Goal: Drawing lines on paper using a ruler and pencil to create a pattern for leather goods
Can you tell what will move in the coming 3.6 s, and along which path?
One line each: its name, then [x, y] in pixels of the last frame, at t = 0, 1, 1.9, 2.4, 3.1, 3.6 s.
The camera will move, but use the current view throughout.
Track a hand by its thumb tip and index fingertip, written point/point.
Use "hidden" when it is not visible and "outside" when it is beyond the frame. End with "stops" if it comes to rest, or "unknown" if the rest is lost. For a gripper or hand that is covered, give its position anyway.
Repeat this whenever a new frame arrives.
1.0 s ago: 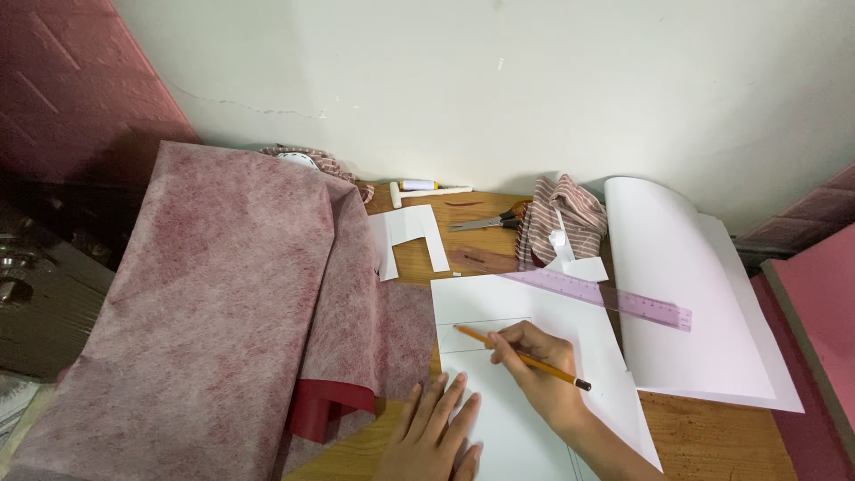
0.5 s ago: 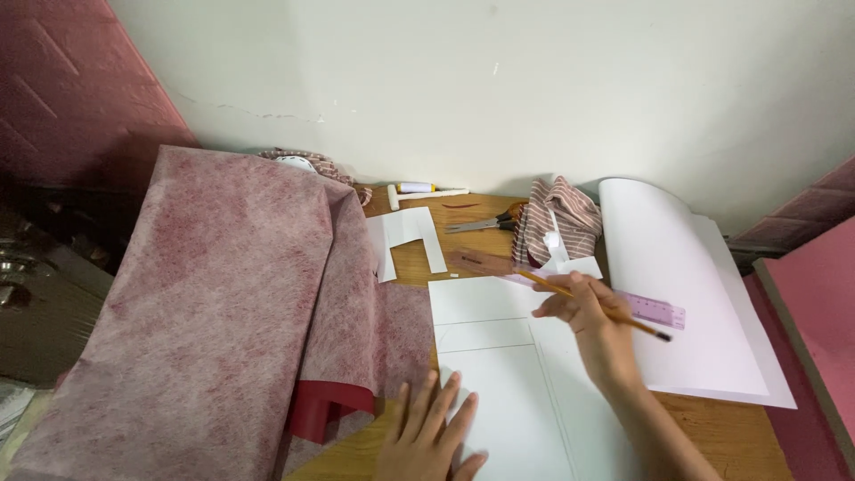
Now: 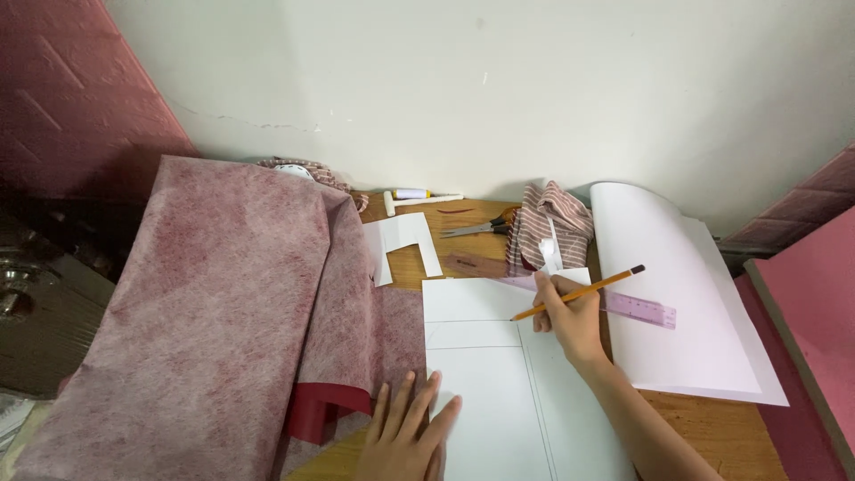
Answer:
orange pencil with black end: [578, 293] [555, 279] [556, 279] [557, 284] [550, 288] [547, 283]
right hand: [537, 275]/[541, 309] [506, 278]/[529, 310] [509, 279]/[538, 306] [511, 283]/[534, 313] [515, 290]/[543, 314] [515, 297]/[543, 317]

